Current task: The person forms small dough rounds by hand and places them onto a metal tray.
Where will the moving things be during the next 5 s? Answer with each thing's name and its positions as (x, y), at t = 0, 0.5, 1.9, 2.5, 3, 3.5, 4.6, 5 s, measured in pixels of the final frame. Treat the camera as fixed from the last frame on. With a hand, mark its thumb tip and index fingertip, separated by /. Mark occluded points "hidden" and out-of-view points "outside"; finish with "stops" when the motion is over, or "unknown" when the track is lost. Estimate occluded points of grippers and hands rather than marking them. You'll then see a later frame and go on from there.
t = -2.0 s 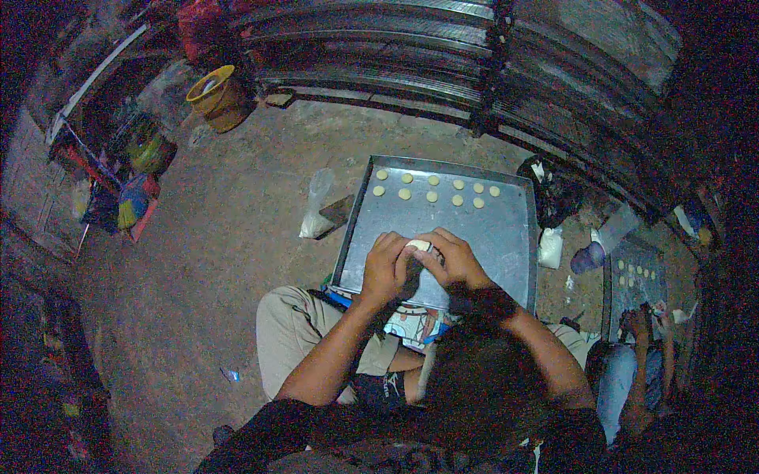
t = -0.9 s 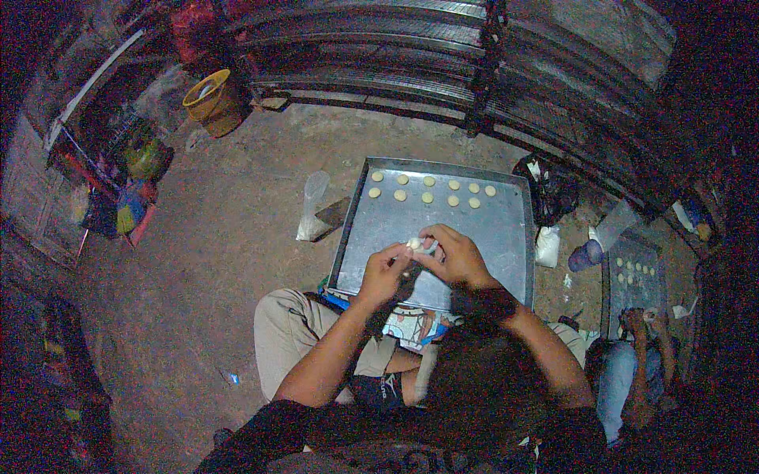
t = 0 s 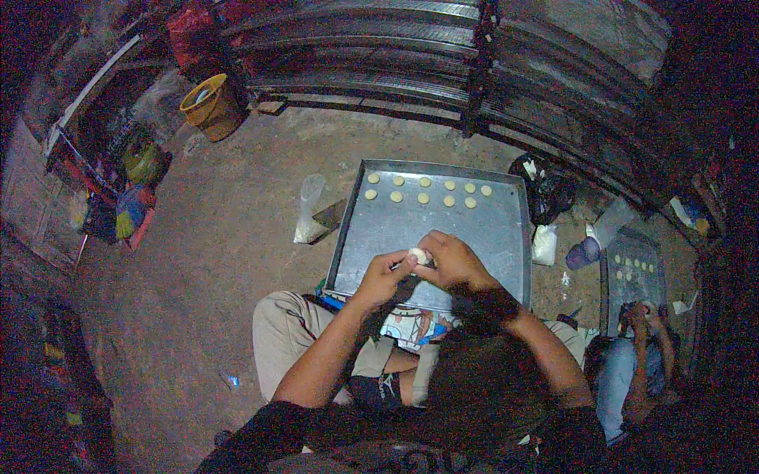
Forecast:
small piece of pale dough: (419, 255) (419, 255) (421, 256) (415, 257) (417, 256) (412, 250) (407, 242) (412, 243)
left hand: (414, 258)/(422, 262) (408, 254)/(419, 267) (411, 254)/(419, 257) (417, 262)/(425, 272) (412, 252)/(420, 265) (411, 257)/(409, 253) (400, 246)/(409, 250) (404, 251)/(400, 239)
right hand: (417, 272)/(421, 249) (415, 266)/(419, 258) (423, 248)/(427, 253) (423, 263)/(430, 253) (417, 248)/(423, 250) (422, 250)/(421, 256) (414, 254)/(419, 238) (412, 259)/(422, 248)

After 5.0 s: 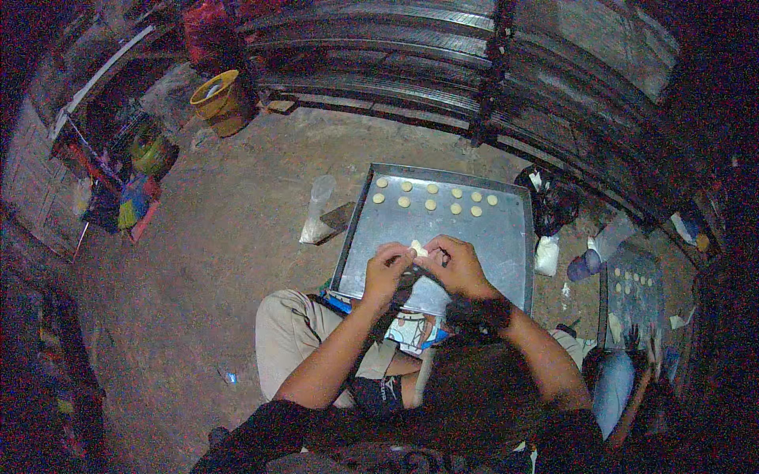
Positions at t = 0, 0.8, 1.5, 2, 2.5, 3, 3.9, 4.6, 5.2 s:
small piece of pale dough: (419, 248) (416, 255) (409, 254) (423, 254) (423, 258) (425, 269) (422, 256) (427, 258) (421, 254)
left hand: (410, 255)/(406, 244) (406, 251)/(409, 250) (404, 255)/(410, 252) (420, 257)/(425, 259) (415, 254)/(420, 263) (416, 262)/(428, 269) (418, 258)/(422, 262) (420, 260)/(431, 260) (417, 254)/(425, 256)
right hand: (419, 263)/(429, 253) (419, 263)/(426, 255) (418, 264)/(417, 255) (423, 266)/(428, 249) (425, 274)/(425, 251) (421, 279)/(422, 264) (426, 257)/(427, 258) (429, 265)/(430, 253) (422, 261)/(422, 259)

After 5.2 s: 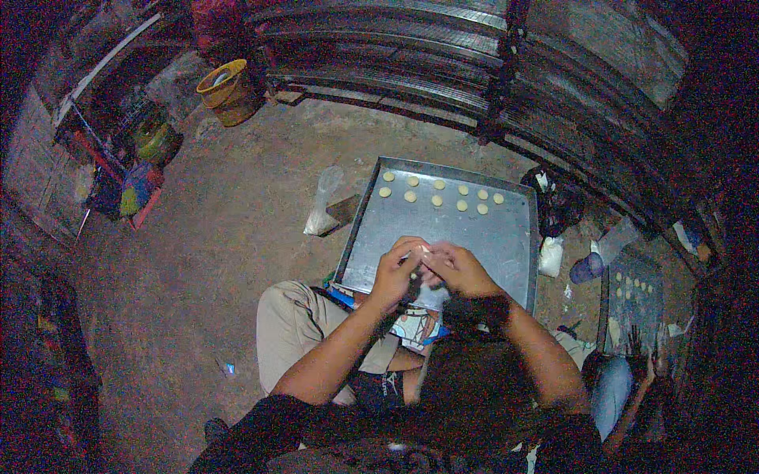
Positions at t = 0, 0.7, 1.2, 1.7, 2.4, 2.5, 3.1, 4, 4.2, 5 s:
small piece of pale dough: (425, 250) (426, 255) (437, 258) (428, 258) (437, 264) (446, 255) (439, 256) (426, 262) (422, 261) (429, 257)
left hand: (421, 250)/(428, 252) (422, 255)/(428, 247) (430, 263)/(441, 249) (423, 252)/(432, 248) (427, 257)/(431, 235) (428, 257)/(431, 237) (431, 258)/(436, 251) (425, 258)/(435, 262) (419, 250)/(427, 254) (433, 268)/(436, 246)
right hand: (426, 257)/(425, 256) (433, 253)/(423, 262) (428, 263)/(425, 259) (433, 257)/(423, 263) (436, 252)/(429, 264) (445, 242)/(436, 254) (440, 246)/(434, 250) (431, 266)/(432, 260) (432, 264)/(429, 257) (434, 255)/(427, 260)

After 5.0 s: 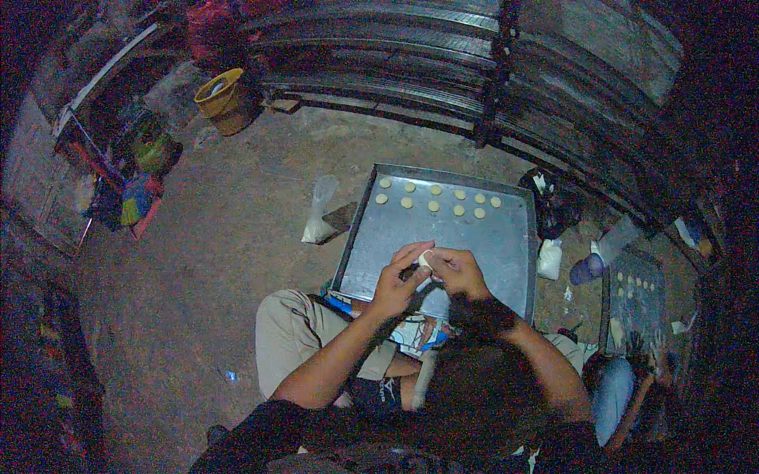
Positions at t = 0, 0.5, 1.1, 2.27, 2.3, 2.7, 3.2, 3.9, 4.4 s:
left hand: (429, 271)/(431, 249) (425, 268)/(436, 260) (415, 261)/(424, 255) (426, 267)/(434, 251) (425, 266)/(434, 251) (415, 264)/(423, 260) (414, 260)/(433, 256) (430, 269)/(432, 247) (422, 271)/(427, 258)
right hand: (429, 258)/(423, 263) (427, 267)/(423, 272) (424, 256)/(411, 261) (421, 260)/(417, 271) (421, 259)/(417, 272) (423, 257)/(411, 273) (421, 267)/(413, 268) (428, 253)/(418, 262) (417, 262)/(421, 284)

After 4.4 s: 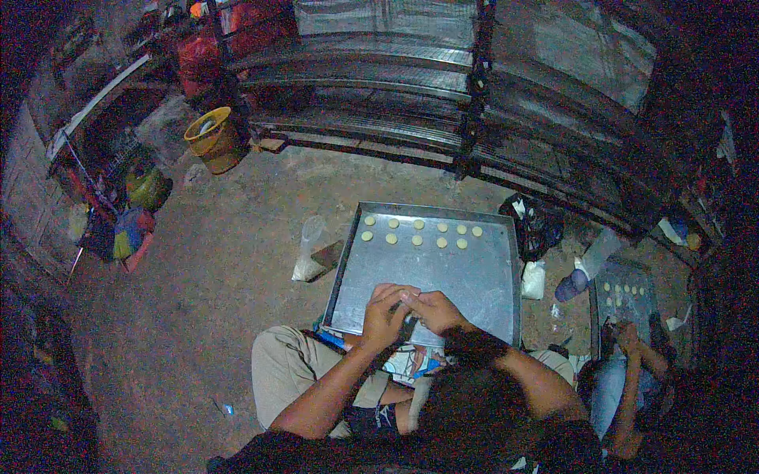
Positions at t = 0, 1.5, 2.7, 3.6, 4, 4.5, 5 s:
small piece of pale dough: (406, 297) (403, 293) (418, 290) (414, 288) (418, 283) (413, 294) (416, 294)
left hand: (410, 303)/(414, 291) (399, 294)/(399, 289) (410, 298)/(414, 285) (410, 296)/(416, 278) (409, 295)/(408, 286) (408, 296)/(406, 291) (415, 296)/(409, 277)
right hand: (405, 295)/(410, 315) (408, 287)/(406, 307) (419, 281)/(413, 288) (418, 283)/(412, 293) (412, 288)/(411, 288) (416, 286)/(416, 292) (417, 283)/(405, 298)

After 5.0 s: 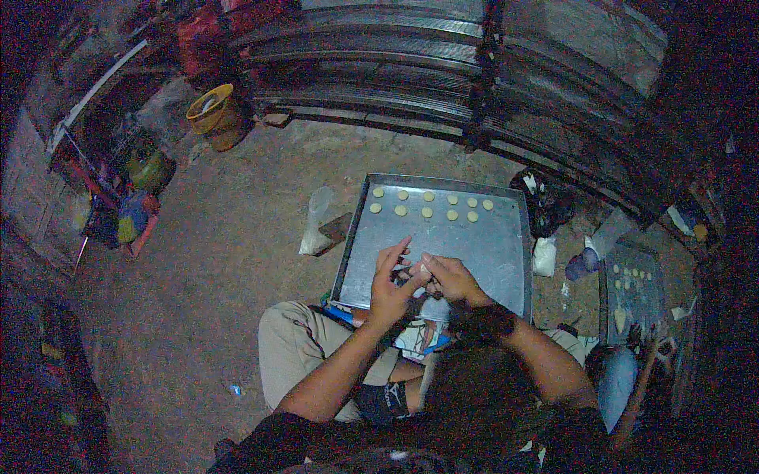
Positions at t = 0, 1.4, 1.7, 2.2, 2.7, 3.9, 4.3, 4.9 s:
left hand: (422, 271)/(417, 251) (424, 274)/(425, 260) (420, 274)/(417, 261) (424, 272)/(428, 258) (421, 268)/(431, 260) (439, 283)/(432, 251) (413, 265)/(432, 265) (427, 278)/(435, 286)
right hand: (424, 258)/(413, 273) (434, 246)/(414, 272) (419, 265)/(417, 280) (426, 261)/(419, 283) (427, 259)/(422, 277) (429, 264)/(424, 271) (426, 277)/(432, 267) (440, 353)/(452, 341)

